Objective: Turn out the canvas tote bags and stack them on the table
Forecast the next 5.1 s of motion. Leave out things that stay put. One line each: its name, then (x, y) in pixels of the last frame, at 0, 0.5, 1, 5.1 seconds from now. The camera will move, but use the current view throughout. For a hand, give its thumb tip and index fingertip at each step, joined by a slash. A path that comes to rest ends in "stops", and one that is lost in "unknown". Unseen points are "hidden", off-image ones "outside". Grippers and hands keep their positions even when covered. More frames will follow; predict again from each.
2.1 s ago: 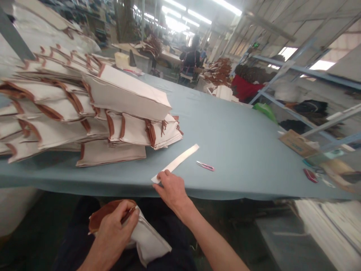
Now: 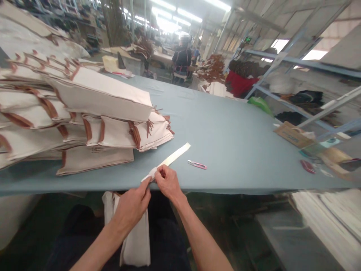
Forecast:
cream canvas bag with brown trim: (134, 237) (134, 237) (134, 237) outside
white fabric strip: (168, 161) (163, 163) (173, 155) (103, 263)
right hand: (155, 173)/(155, 175) (181, 142)/(180, 144) (208, 119)/(206, 122) (104, 251)/(111, 266)

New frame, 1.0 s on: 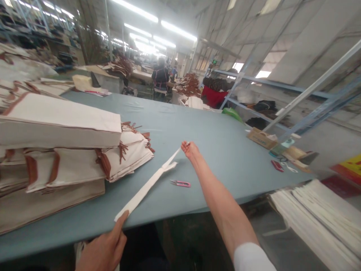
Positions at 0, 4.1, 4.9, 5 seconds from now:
cream canvas bag with brown trim: (82, 252) outside outside outside
white fabric strip: (155, 178) outside outside outside
right hand: (188, 135)/(187, 137) outside outside outside

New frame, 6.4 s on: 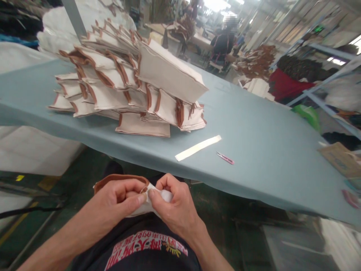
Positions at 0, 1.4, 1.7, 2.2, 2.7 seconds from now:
cream canvas bag with brown trim: (138, 201) (127, 207) (141, 217) (118, 218) (127, 214)
white fabric strip: (158, 194) (142, 205) (138, 206) (130, 226) (123, 239)
left hand: (150, 196)/(150, 203) (136, 204)/(139, 205) (136, 184)/(126, 197) (121, 190)/(117, 202) (115, 197)/(117, 209)
right hand: (149, 192)/(158, 196) (139, 218)/(142, 213) (145, 211)/(149, 204) (140, 195)/(142, 183) (105, 198)/(129, 200)

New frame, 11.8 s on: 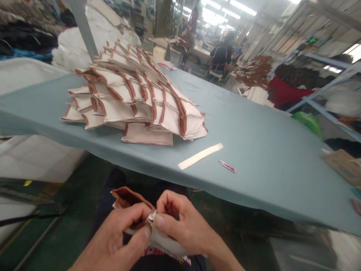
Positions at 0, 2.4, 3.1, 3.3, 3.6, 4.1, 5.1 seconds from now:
cream canvas bag with brown trim: (149, 230) (159, 213) (166, 214) (170, 210) stops
white fabric strip: (201, 155) (201, 155) (202, 153) (203, 153) (203, 153) (200, 154) (208, 147)
right hand: (141, 222)/(160, 219) (180, 176)/(182, 174) (186, 163)/(183, 166) (187, 162)/(184, 167) (185, 158)/(187, 164) (194, 153)/(192, 160) unknown

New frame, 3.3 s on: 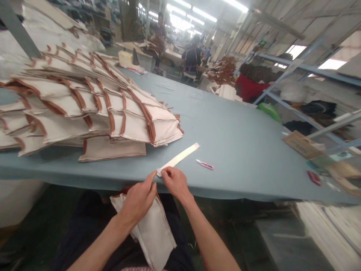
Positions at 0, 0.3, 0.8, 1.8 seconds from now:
white fabric strip: (178, 159) (179, 158) (176, 160) (184, 151)
right hand: (163, 171)/(161, 177) (161, 167)/(164, 173) (171, 160)/(169, 167) unknown

